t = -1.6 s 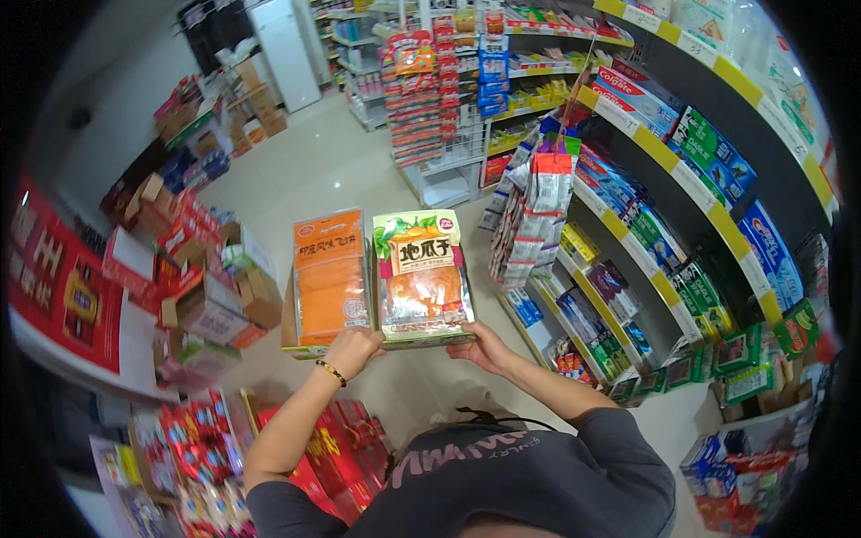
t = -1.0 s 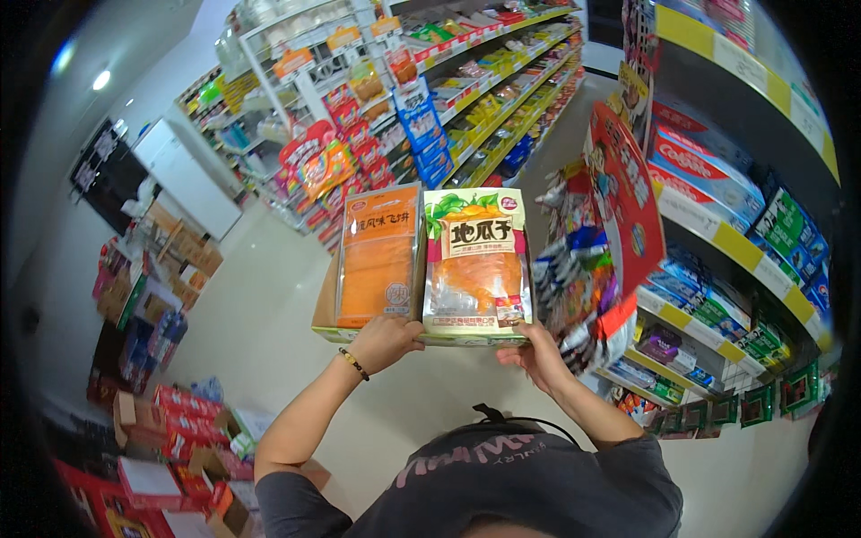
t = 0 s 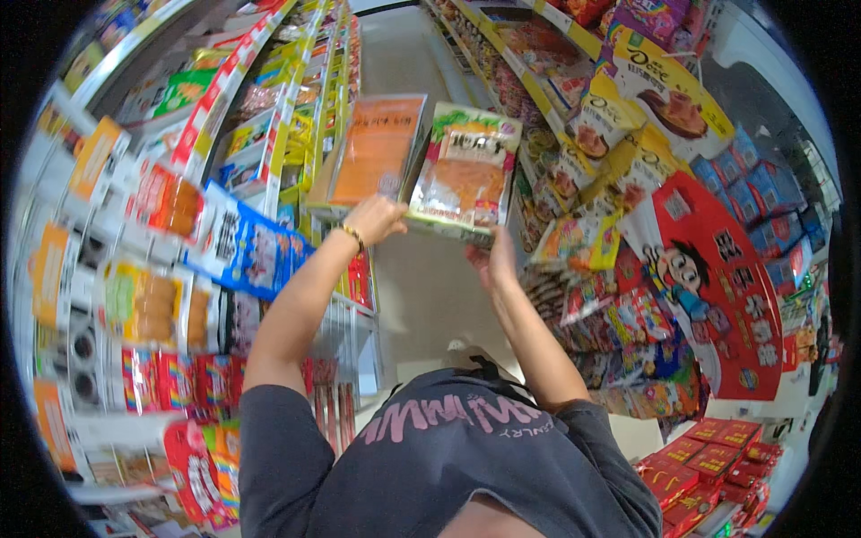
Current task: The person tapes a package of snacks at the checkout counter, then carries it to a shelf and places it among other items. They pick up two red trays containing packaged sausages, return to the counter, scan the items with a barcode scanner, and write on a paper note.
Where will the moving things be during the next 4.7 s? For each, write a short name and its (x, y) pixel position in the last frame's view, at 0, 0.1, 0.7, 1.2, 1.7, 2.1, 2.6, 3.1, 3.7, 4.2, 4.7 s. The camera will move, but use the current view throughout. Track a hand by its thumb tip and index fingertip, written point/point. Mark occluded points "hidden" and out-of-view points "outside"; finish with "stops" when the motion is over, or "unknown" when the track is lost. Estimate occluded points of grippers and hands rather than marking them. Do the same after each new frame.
box of orange flatbread snack packs: (373, 155) (373, 162) (405, 135) (413, 97) (436, 78) (458, 78) (476, 84) (476, 86) (470, 77) hidden hidden
box of dried sweet potato packs: (465, 172) (454, 174) (452, 145) (445, 106) (454, 81) (464, 81) (475, 87) (479, 93) (478, 92) hidden hidden
left hand: (403, 231)/(397, 219) (402, 230)/(396, 220) (416, 186)/(413, 180) (416, 134)/(415, 134) (431, 110)/(432, 111) (455, 105)/(455, 107) (478, 109)/(478, 110) (476, 109)/(484, 109) (373, 142)/(373, 146) (392, 126)/(393, 130) (335, 49)/(334, 51)
right hand: (492, 227)/(483, 223) (481, 222)/(471, 221) (471, 193)/(467, 194) (459, 153)/(457, 154) (465, 127)/(466, 130) (480, 125)/(482, 127) (500, 126)/(502, 131) (497, 135)/(499, 139) (420, 126)/(420, 130) (391, 72)/(390, 74) (312, 26)/(308, 27)

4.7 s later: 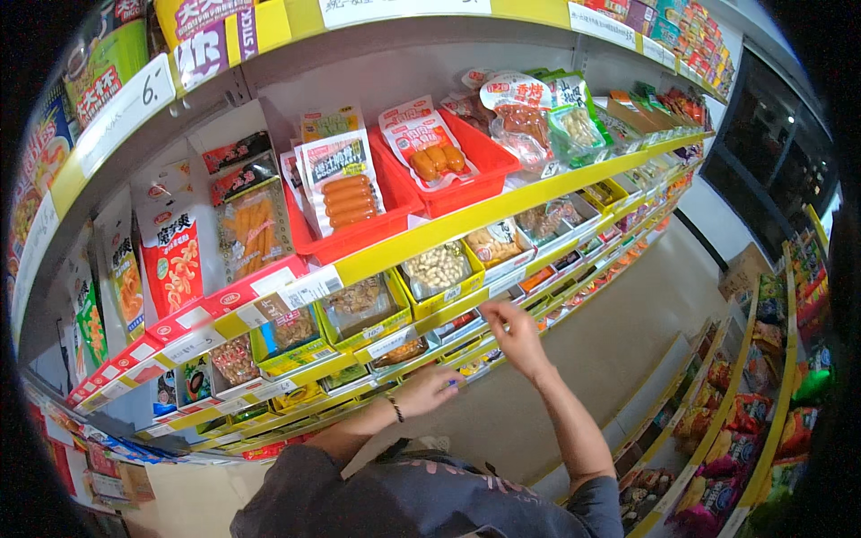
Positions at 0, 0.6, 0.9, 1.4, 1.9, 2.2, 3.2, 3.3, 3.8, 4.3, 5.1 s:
white and black sausage packs: (340, 182) (340, 182) (340, 182) (340, 182) (334, 183) (328, 188) (324, 147) (345, 151) (437, 199) (468, 240) (539, 291)
left hand: (453, 391)/(457, 384) (334, 259)/(313, 230) (333, 253)/(314, 233) (326, 205)/(306, 194) (338, 147)/(306, 152) (322, 157)/(307, 161) (248, 128)/(252, 115) (256, 131)/(264, 117) (386, 222)/(342, 169) (471, 290)/(441, 253) (539, 316)/(523, 308)
right hand: (488, 318)/(483, 309) (479, 199)/(475, 175) (473, 197)/(474, 182) (541, 311)/(527, 295) (740, 417)/(688, 426) (714, 432)/(668, 443) (329, 201)/(386, 112) (345, 200)/(401, 110) (431, 258)/(436, 210) (479, 263)/(481, 231) (552, 285)/(530, 290)

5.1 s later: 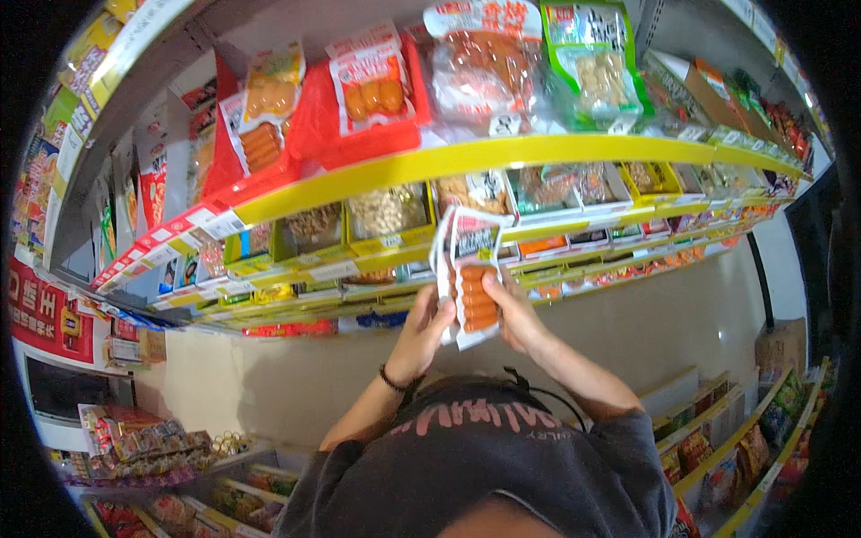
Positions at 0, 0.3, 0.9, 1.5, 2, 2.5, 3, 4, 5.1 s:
red tray of pink sausage packs: (369, 97) (369, 97) (369, 97) (369, 97) (369, 97) (369, 97) (369, 97) (370, 94) (378, 189)
white and black sausage packs: (471, 274) (471, 276) (448, 276) (372, 302) (284, 325) (254, 342) (223, 327) (272, 104) (250, 116)
white pack of brown sausages: (256, 137) (256, 137) (256, 137) (256, 137) (256, 137) (270, 120) (263, 115) hidden hidden
left hand: (451, 305)/(452, 284) (462, 308)/(446, 285) (444, 333)/(431, 280) (382, 325)/(366, 292) (280, 349)/(299, 310) (245, 368)/(260, 324) (216, 355)/(230, 304) (268, 118)/(272, 105) (260, 177)/(244, 166)
right hand: (487, 273)/(475, 266) (495, 272)/(472, 269) (467, 275)/(451, 268) (377, 304)/(388, 282) (245, 177)/(255, 169) (264, 159)/(292, 117) (264, 91)/(258, 106) (407, 138)/(402, 127) (461, 263)/(462, 239)

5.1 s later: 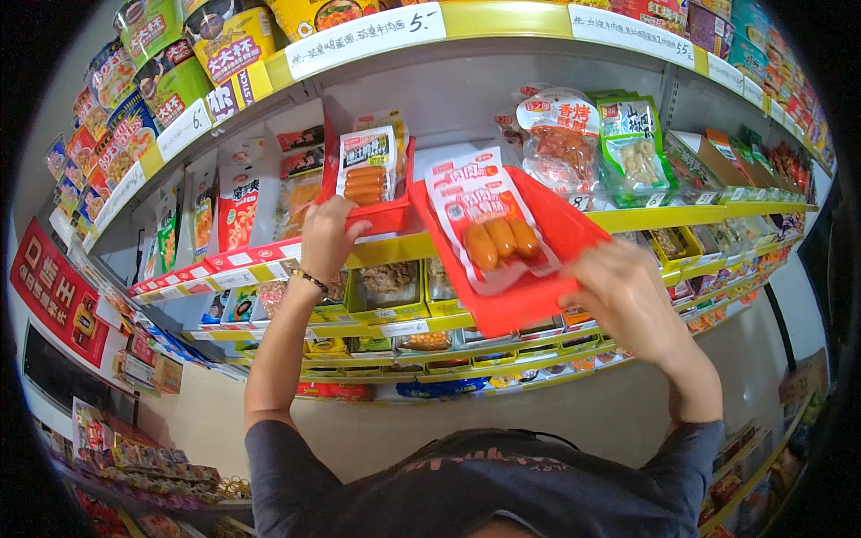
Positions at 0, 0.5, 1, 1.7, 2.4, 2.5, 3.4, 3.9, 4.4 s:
red tray of assorted sausage packs: (369, 186) (388, 194) (391, 197) (375, 234) (229, 434) (220, 439) (119, 398) (104, 396) (99, 448)
red tray of pink sausage packs: (503, 242) (581, 344) (591, 361) (542, 385) (338, 419) (305, 416) (161, 381) (146, 371) (117, 406)
white and black sausage packs: (366, 168) (385, 180) (386, 179) (360, 223) (231, 445) (222, 449) (116, 398) (102, 395) (97, 447)
left hand: (367, 225)/(353, 212) (379, 236)/(369, 220) (333, 211)/(359, 223) (332, 302)/(349, 267) (241, 489)/(244, 465) (231, 491)/(237, 473) (123, 412)/(126, 405) (107, 404)/(109, 402) (102, 448)/(104, 451)
right hand: (571, 294)/(575, 275) (649, 413)/(646, 403) (638, 409)/(634, 404) (600, 409)/(592, 409) (387, 426)/(380, 425) (346, 423)/(340, 421) (174, 382)/(172, 381) (151, 374)/(149, 374) (122, 398)/(120, 400)

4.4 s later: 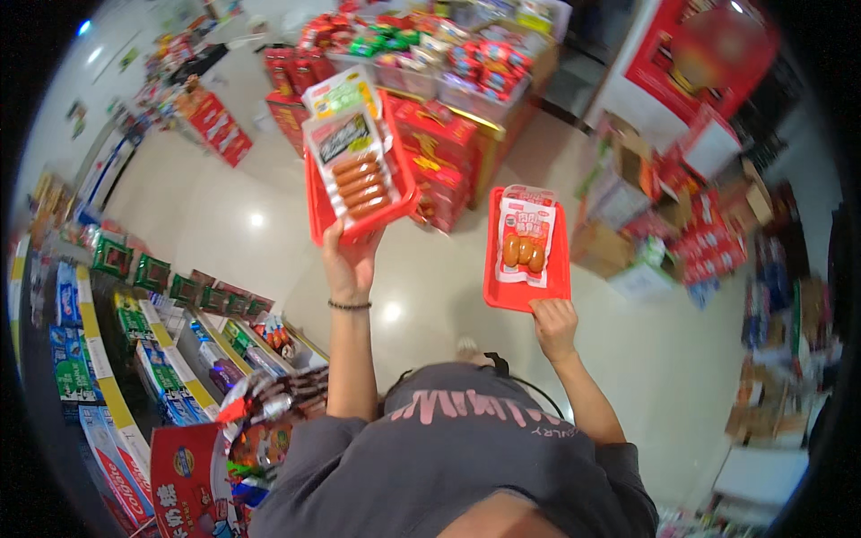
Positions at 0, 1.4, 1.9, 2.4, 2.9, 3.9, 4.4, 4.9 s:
red tray of assorted sausage packs: (357, 168) (191, 135) (203, 84) (241, 37) (271, 12) (262, 12) (247, 18) (246, 22)
red tray of pink sausage packs: (526, 252) (250, 83) (257, 52) (292, 18) outside outside (259, 4) (236, 22)
white and black sausage packs: (352, 167) (185, 136) (198, 86) (236, 38) (268, 12) (265, 7) (251, 12) (252, 15)
left hand: (338, 222)/(350, 200) (182, 138)/(185, 142) (191, 90)/(195, 90) (227, 42)/(234, 41) (260, 14)/(266, 15) (272, 3)/(268, 10) (258, 7)/(254, 15) (260, 10)/(255, 19)
right hand: (537, 309)/(534, 302) (262, 88)/(259, 87) (260, 59)/(259, 57) (292, 27)/(290, 25) (314, 3)/(312, 2) outside outside (247, 13)/(246, 13)

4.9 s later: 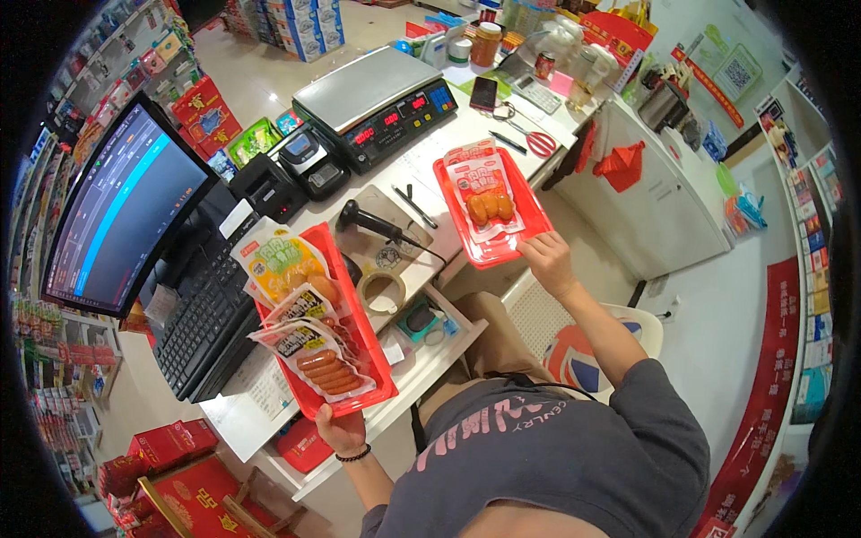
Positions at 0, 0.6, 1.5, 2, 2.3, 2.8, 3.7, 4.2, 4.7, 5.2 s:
red tray of assorted sausage packs: (320, 323) (383, 250) (440, 203) (438, 200) (447, 199) stops
red tray of pink sausage packs: (491, 204) (463, 158) (464, 154) (471, 147) stops
white and black sausage packs: (318, 360) (386, 283) (448, 203) (447, 198) (459, 199) (438, 190) (434, 366) (416, 394) (417, 399) (409, 399)
black barcode scanner: (370, 222) (370, 222) (370, 222) (370, 222) (370, 222) (370, 222) (334, 217) (403, 240) (453, 307) (438, 305)
left hand: (326, 408)/(315, 370) (400, 331)/(375, 303) (462, 242)/(441, 232) (458, 229)/(444, 247) (460, 223)/(428, 237) (469, 195)/(432, 197) (463, 375)/(424, 365) (439, 397)/(413, 400) (441, 391)/(423, 400) (435, 392)/(416, 398)
right hand: (526, 252)/(523, 247) (506, 186)/(503, 184) (513, 182)/(507, 170) (520, 186)/(519, 179) (500, 168)/(497, 163) (445, 162)/(443, 154) (345, 239)/(345, 228) (434, 267)/(418, 259) (486, 304)/(467, 306) (473, 306)/(454, 303)

